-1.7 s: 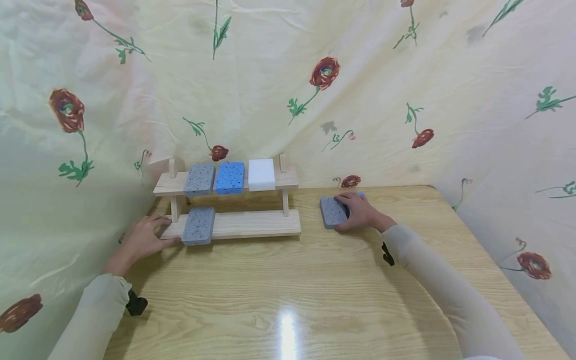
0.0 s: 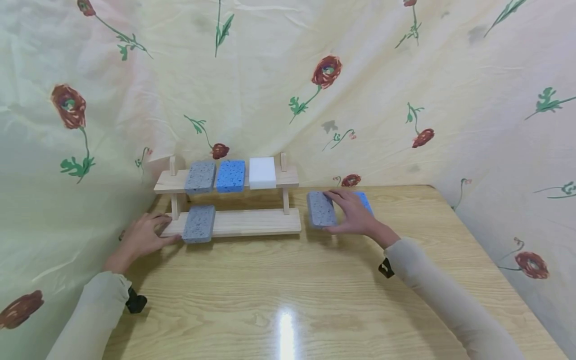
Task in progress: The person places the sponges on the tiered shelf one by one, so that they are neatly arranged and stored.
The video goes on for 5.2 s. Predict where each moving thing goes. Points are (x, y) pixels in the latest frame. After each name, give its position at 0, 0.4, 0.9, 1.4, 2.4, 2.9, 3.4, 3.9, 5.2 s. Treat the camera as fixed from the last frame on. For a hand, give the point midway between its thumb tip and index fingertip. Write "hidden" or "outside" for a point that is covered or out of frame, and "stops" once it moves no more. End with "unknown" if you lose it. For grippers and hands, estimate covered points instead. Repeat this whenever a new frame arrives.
gray speckled sponge: (321, 209) (313, 212) (300, 217) (286, 222) (261, 222) (250, 221) (246, 221) (242, 221) (234, 222)
right hand: (334, 210) (325, 214) (312, 220) (298, 223) (272, 223) (261, 222) (255, 222) (252, 222) (243, 223)

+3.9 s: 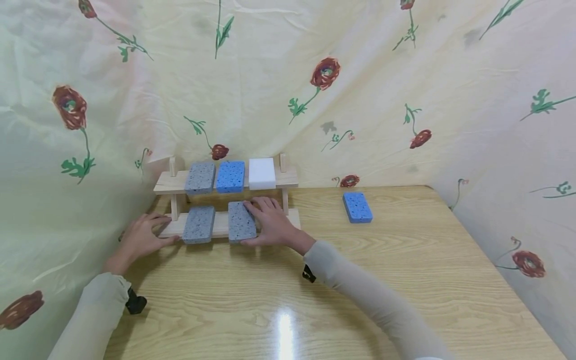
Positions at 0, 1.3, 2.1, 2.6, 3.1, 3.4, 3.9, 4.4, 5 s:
gray speckled sponge: (242, 221) (233, 223) (232, 223) (230, 223) stops
right hand: (252, 222) (243, 224) (242, 222) (239, 223) stops

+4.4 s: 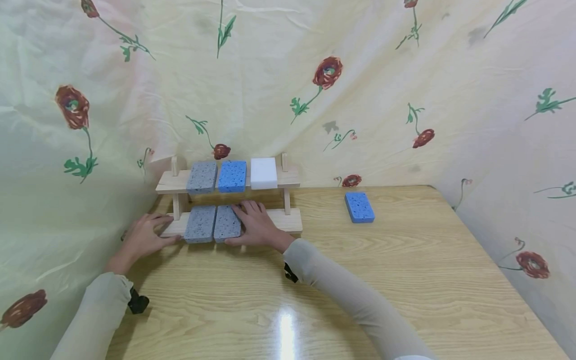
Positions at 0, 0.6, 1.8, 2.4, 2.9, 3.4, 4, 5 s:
right hand: (238, 223) (238, 223) (243, 222) (256, 223) (274, 224) (293, 222) (321, 215) (358, 207)

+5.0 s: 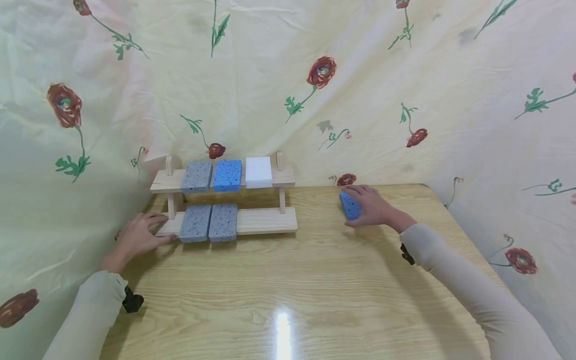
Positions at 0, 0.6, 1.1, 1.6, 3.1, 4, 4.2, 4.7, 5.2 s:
right hand: (353, 206) (362, 205) (365, 204) (366, 204) (364, 205) (364, 206) stops

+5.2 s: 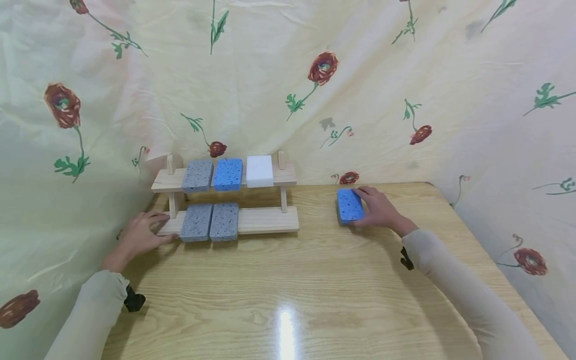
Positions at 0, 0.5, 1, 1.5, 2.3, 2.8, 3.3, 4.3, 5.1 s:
blue speckled sponge: (351, 206) (346, 205) (342, 206) (337, 209) (327, 212) (321, 214) (314, 215) (298, 217) (288, 217)
right hand: (363, 206) (359, 206) (354, 207) (348, 210) (338, 213) (333, 215) (325, 217) (309, 218) (300, 219)

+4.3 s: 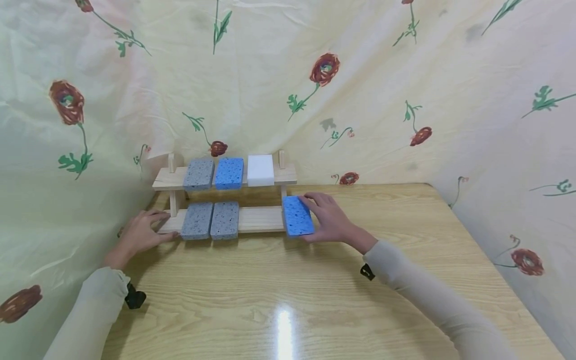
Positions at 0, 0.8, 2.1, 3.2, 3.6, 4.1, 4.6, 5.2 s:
blue speckled sponge: (298, 216) (289, 216) (266, 216) (259, 217) stops
right hand: (310, 217) (300, 218) (277, 217) (270, 218) stops

